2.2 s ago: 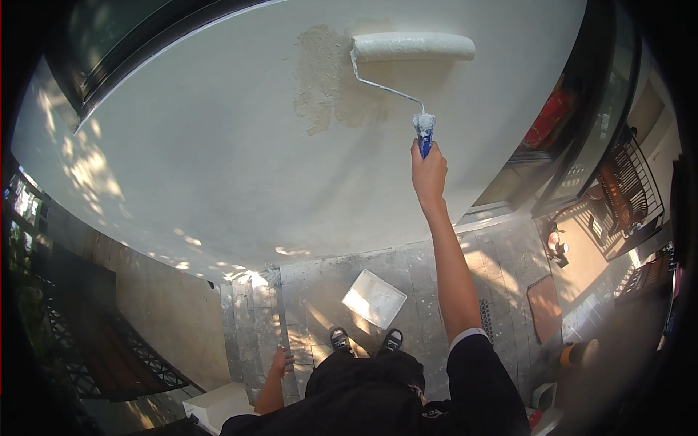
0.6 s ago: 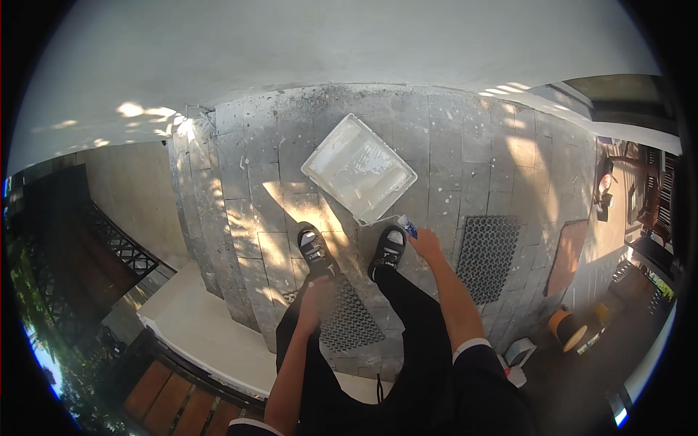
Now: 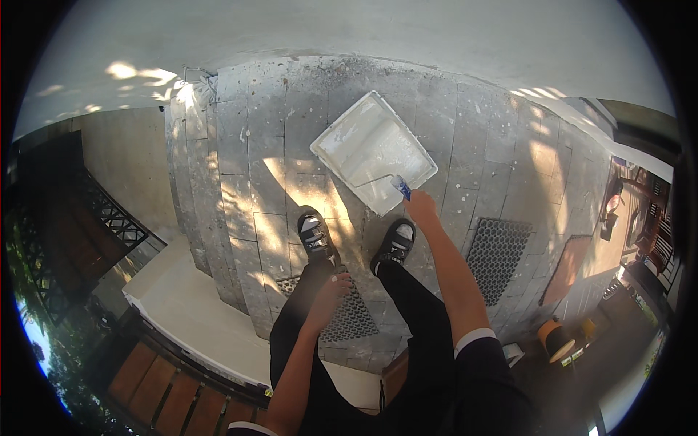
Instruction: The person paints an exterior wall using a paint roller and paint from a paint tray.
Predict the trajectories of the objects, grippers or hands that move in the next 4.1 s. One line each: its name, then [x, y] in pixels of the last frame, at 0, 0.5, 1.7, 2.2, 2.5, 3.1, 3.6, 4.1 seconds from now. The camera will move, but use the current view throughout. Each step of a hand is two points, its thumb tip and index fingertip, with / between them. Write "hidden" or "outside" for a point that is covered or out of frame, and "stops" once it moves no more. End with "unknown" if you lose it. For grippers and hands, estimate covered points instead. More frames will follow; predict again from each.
white paint roller with blue handle: [363, 155] [350, 129] [355, 135] [357, 141] [356, 142] [352, 136] [367, 154] [358, 146]
left hand: [336, 278]/[348, 276] [333, 274]/[347, 275] [340, 270]/[354, 271] [339, 267]/[353, 268] stops
right hand: [404, 199]/[413, 198] [386, 174]/[396, 175] [383, 187]/[395, 190] [387, 189]/[399, 192] [386, 189]/[399, 192] [381, 187]/[393, 192] [403, 200]/[416, 205] [394, 188]/[409, 192]

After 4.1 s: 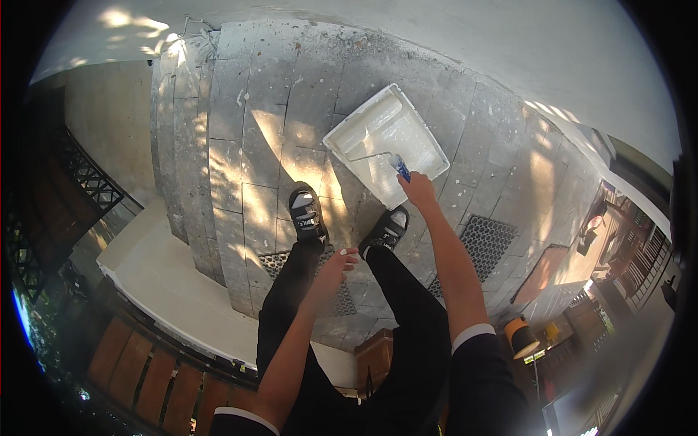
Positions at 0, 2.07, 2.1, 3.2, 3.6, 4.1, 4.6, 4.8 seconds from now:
white paint roller with blue handle: [368, 126] [389, 153] [388, 152] [401, 157] [439, 176] [558, 213] hidden hidden
left hand: [343, 253]/[356, 253] [344, 253]/[356, 253] [343, 252]/[356, 253] [347, 257]/[356, 257] [335, 275]/[337, 267] [245, 278]/[259, 271] [188, 322]/[208, 305] [181, 320]/[199, 308]
right hand: [399, 176]/[412, 182] [415, 207]/[425, 213] [415, 205]/[424, 211] [412, 216]/[419, 224] [427, 255]/[432, 264] [470, 345]/[462, 342] unknown

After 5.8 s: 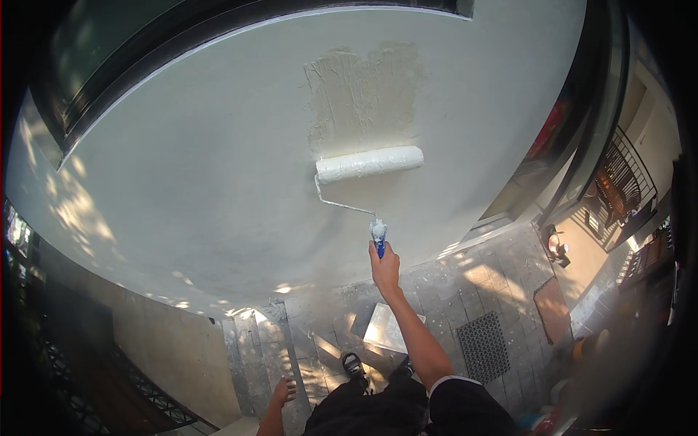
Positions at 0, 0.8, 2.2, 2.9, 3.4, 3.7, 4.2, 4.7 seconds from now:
white paint roller with blue handle: [370, 163] [367, 158] [367, 40] [370, 57] [371, 24] [372, 48] [381, 114] [379, 145]
left hand: [284, 377]/[291, 380] [281, 374]/[289, 378] [280, 361]/[288, 364] [278, 366]/[287, 369] [281, 366]/[289, 369] [283, 367]/[291, 371] [282, 366]/[291, 370] [283, 374]/[291, 377]
right hand: [373, 245]/[378, 254] [370, 237]/[376, 247] [377, 159]/[385, 178] [378, 171]/[384, 186] [377, 145]/[382, 163] [388, 165]/[395, 186] [386, 210]/[391, 224] [384, 231]/[388, 244]

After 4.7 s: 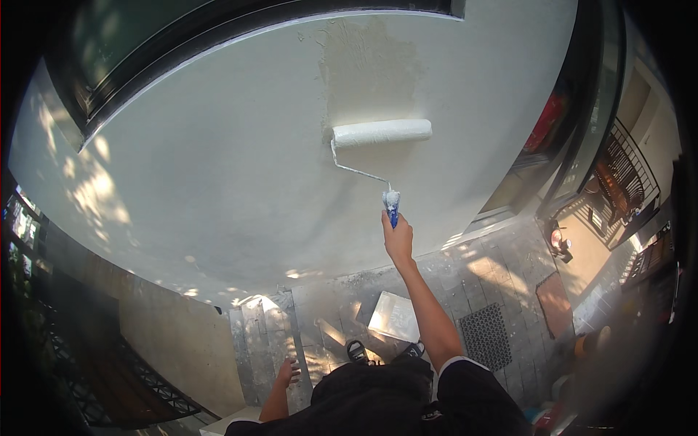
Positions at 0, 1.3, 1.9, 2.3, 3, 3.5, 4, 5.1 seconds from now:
white paint roller with blue handle: [382, 133] [401, 56] [398, 141] [413, 115] [419, 128] [418, 108] [424, 75] [444, 48]
left hand: [288, 357]/[296, 361] [314, 355]/[320, 358] [334, 374]/[339, 376] [315, 361]/[321, 363] [305, 349]/[311, 352] [318, 351]/[324, 354] [317, 350]/[325, 352] [322, 347]/[328, 350]
right hand: [386, 212]/[391, 225] [415, 152]/[420, 166] [413, 214]/[418, 224] [416, 195]/[419, 204] [427, 204]/[430, 214] [428, 189]/[432, 200] [435, 164]/[439, 175] [453, 139]/[455, 152]

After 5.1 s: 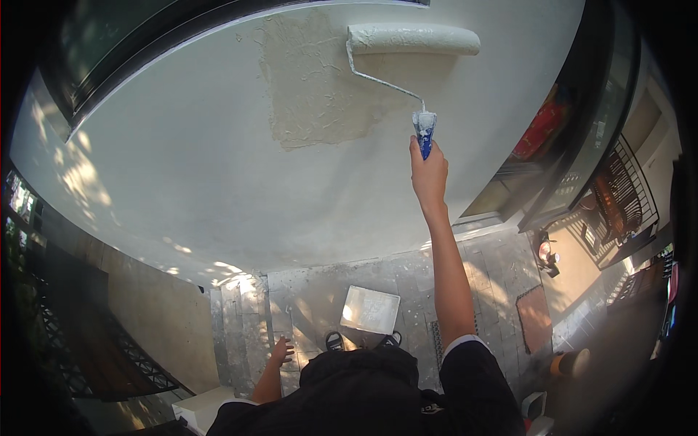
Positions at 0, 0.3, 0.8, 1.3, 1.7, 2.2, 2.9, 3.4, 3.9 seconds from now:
white paint roller with blue handle: [413, 40] [412, 102] [407, 117] [413, 49] [386, 87] [344, 141] [315, 159] [313, 151] [298, 100]
left hand: [282, 336]/[290, 339] [287, 337]/[294, 339] [291, 338]/[299, 339] [290, 335]/[298, 339] [279, 338]/[288, 342] [270, 346]/[279, 348] [268, 347]/[275, 350] [269, 369]/[276, 371] [243, 336]/[251, 340]
right hand: [415, 142]/[418, 156] [413, 187]/[418, 199] [411, 197]/[416, 207] [411, 148]/[414, 164] [380, 187]/[385, 195] [340, 221]/[344, 225] [318, 237]/[323, 243] [319, 221]/[324, 225] [301, 187]/[305, 191]

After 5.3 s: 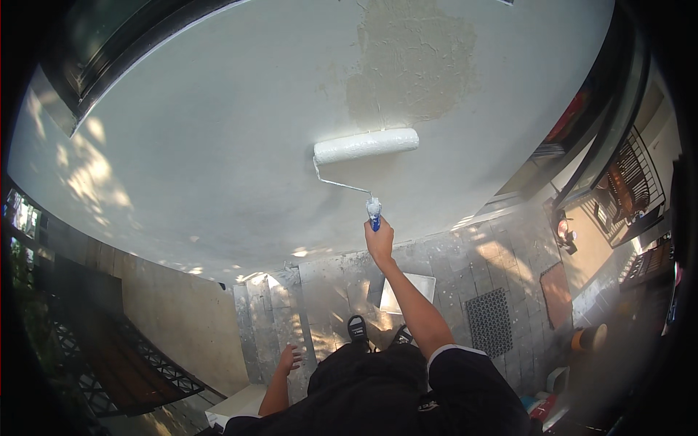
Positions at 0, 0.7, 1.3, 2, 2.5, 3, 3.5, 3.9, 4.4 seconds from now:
white paint roller with blue handle: [365, 145] [353, 81] [361, 157] [355, 120] [331, 148] [309, 151] [312, 134] [317, 143] [313, 114]
left hand: [288, 344]/[296, 347] [285, 337]/[293, 339] [283, 342]/[290, 345] [283, 335]/[291, 338] [289, 352]/[297, 355] [273, 345]/[280, 347] [250, 329]/[258, 332] [256, 330]/[264, 333] [260, 328]/[268, 331]
right hand: [370, 221]/[373, 226] [358, 175]/[362, 181] [367, 227]/[371, 230] [361, 204]/[365, 209] [347, 225]/[351, 229] [323, 229]/[327, 230] [319, 214]/[323, 217] [322, 223]/[325, 227] [320, 206]/[324, 211]

